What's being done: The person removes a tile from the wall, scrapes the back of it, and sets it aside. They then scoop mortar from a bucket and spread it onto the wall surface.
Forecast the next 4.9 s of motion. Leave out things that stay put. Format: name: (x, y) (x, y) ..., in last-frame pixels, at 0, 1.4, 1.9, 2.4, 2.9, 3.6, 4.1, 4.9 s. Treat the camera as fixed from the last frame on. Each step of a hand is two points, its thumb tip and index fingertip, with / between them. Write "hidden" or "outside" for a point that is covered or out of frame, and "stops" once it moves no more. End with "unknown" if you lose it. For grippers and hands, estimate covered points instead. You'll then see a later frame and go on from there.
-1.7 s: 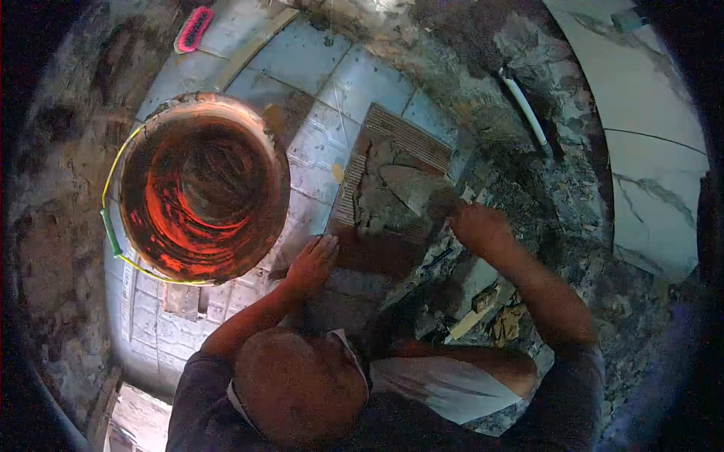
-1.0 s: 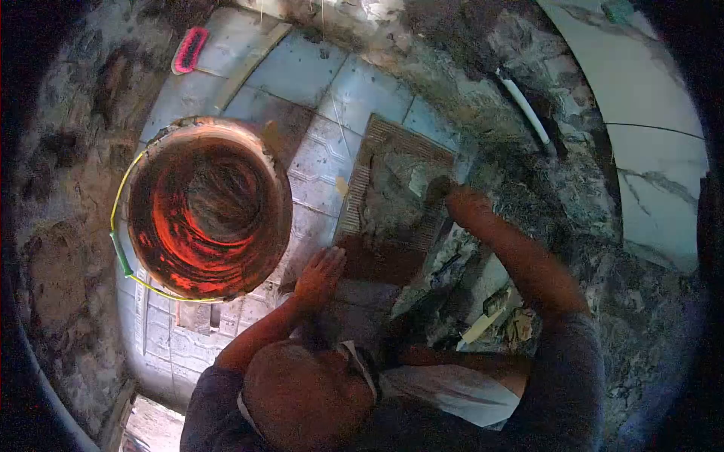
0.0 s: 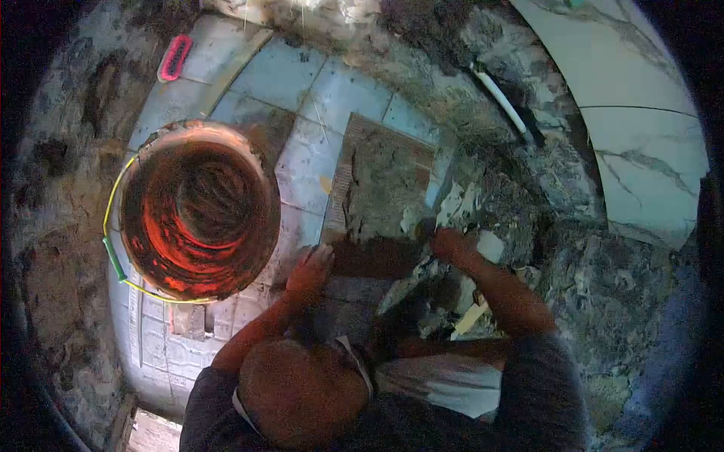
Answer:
metal trowel with wooden handle: (416, 224) (398, 196) (389, 248) (409, 221) (396, 217) (379, 259) (365, 280) (377, 283)
left hand: (325, 277)/(332, 257) (324, 276)/(329, 255) (324, 275)/(327, 256) (323, 273)/(327, 257) (324, 275)/(327, 257) (324, 274)/(328, 257) (322, 271)/(326, 257) (315, 261)/(311, 254)
right hand: (438, 248)/(442, 241) (447, 237)/(447, 212) (420, 275)/(423, 266) (447, 244)/(442, 234) (418, 252)/(425, 250) (404, 291)/(407, 292) (381, 313)/(386, 309) (389, 306)/(384, 324)

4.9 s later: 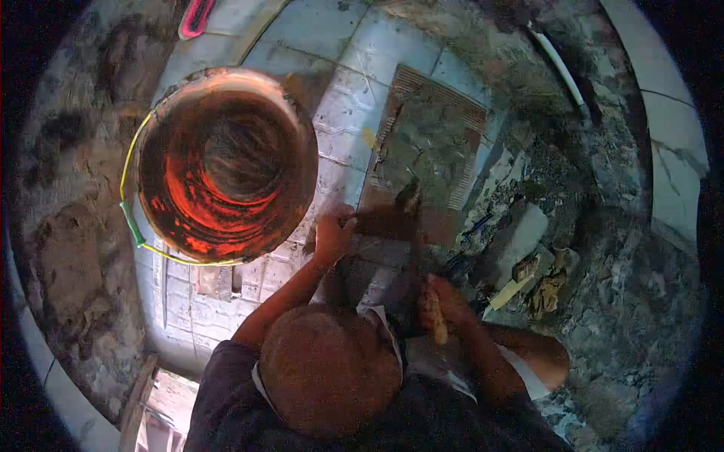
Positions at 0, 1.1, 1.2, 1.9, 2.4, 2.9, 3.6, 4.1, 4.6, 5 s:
metal trowel with wooden handle: (420, 249) (430, 233) (422, 226) (420, 229) (438, 212) (468, 200) (465, 196) (480, 159) (478, 186) (474, 196)
right hand: (431, 276)/(423, 295) (428, 279)/(429, 275) (420, 271)/(423, 265) (438, 269)/(443, 261) (476, 244)/(475, 231) (491, 237)/(492, 223) (489, 226)/(492, 219) (500, 179)/(499, 171) (501, 215)/(504, 211) (498, 227)/(499, 228)

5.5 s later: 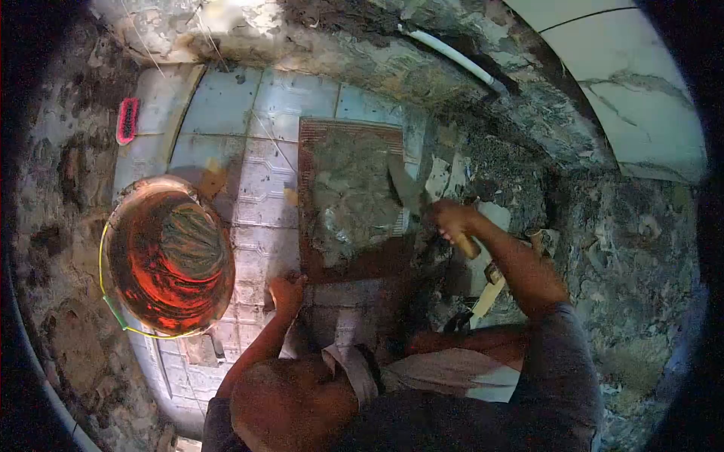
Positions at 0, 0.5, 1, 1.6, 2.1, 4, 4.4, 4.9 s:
metal trowel with wooden handle: (412, 194) (410, 221) (402, 259) (396, 255) (382, 232) (372, 183) (366, 228) (371, 242)
right hand: (439, 220)/(436, 225) (425, 248)/(426, 252) (422, 286)/(425, 284) (419, 291)/(424, 288) (404, 272)/(405, 270) (418, 204)/(417, 200) (392, 256)/(408, 256) (405, 263)/(405, 250)

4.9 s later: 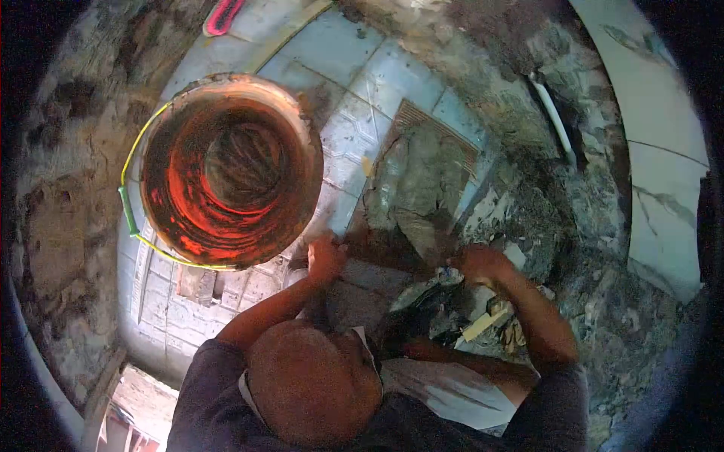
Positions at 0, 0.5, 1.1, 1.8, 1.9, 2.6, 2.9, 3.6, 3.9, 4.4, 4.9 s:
metal trowel with wooden handle: (429, 240) (407, 197) (438, 153) (396, 244) (406, 242) (426, 264) (440, 225) (463, 229) (329, 194) (392, 230) (304, 181)
left hand: (344, 248)/(333, 242) (345, 247)/(336, 243) (345, 248)/(335, 244) (342, 248)/(333, 246) (342, 245)/(333, 245) (338, 246)/(331, 243) (340, 253)/(335, 246) (161, 256)/(167, 233) (178, 229)/(173, 204) stops
right hand: (455, 269)/(454, 258) (449, 213)/(453, 209) (475, 166)/(477, 166) (436, 270)/(437, 267) (444, 271)/(443, 268) (453, 295)/(453, 285) (475, 252)/(475, 240) (462, 249)/(470, 236) (387, 258)/(375, 244) (408, 255)/(423, 254) (344, 219)/(346, 202)

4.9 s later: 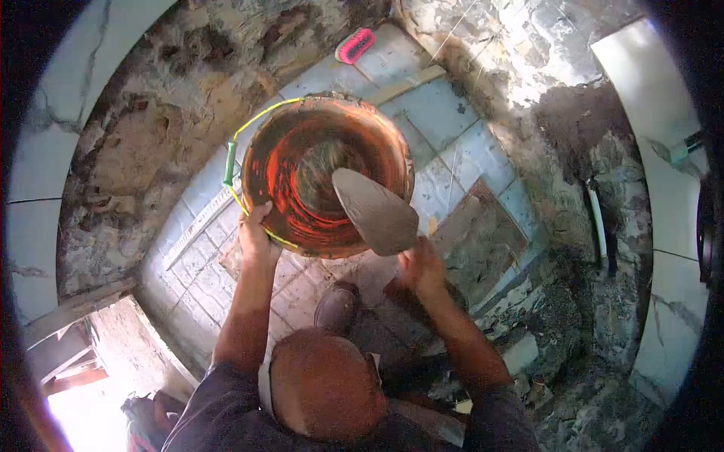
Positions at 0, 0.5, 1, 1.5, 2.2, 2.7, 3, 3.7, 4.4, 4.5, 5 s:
orange bucket with yellow handle: (327, 176) (337, 175) (345, 151) (373, 133) (387, 133) (386, 139) (397, 133) (418, 123) (437, 107) (446, 104) (441, 99)
metal trowel with wooden handle: (381, 217) (508, 268) (476, 230) (497, 168) (435, 148) (407, 166) (406, 152) (456, 130) (490, 111) (468, 120) (489, 111)
left hand: (270, 205)/(267, 186) (271, 207)/(267, 177) (264, 180)/(264, 139) (301, 180)/(299, 113) (315, 154)/(302, 97) (315, 163)/(309, 116) (315, 164)/(307, 101) (326, 169)/(303, 91) (337, 163)/(306, 82) (342, 161)/(309, 76) (342, 164)/(307, 72)
right hand: (402, 260)/(409, 247) (501, 302)/(511, 278) (493, 292)/(497, 286) (525, 235)/(538, 231) (465, 220)/(466, 228) (431, 214)/(430, 199) (443, 203)/(443, 170) (472, 216)/(483, 175) (472, 206)/(484, 167) (476, 210)/(488, 168) (480, 208)/(489, 186)

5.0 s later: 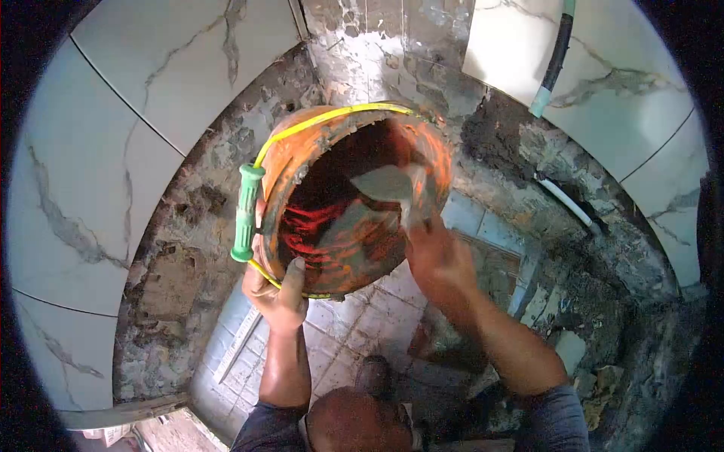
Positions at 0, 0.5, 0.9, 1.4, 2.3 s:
orange bucket with yellow handle: (353, 201) (352, 198) (358, 179) (392, 220) (353, 245)
metal trowel with wooden handle: (393, 189) (387, 210) (413, 193) (372, 243) (482, 336)
left hand: (300, 262)/(269, 223) (295, 266)/(270, 230) (258, 269)/(244, 252) (306, 276)/(272, 215) (300, 276)/(288, 249)
right hand: (417, 255)/(416, 238) (413, 261)/(416, 242) (413, 240)/(423, 225) (395, 274)/(381, 281) (480, 349)/(491, 349)

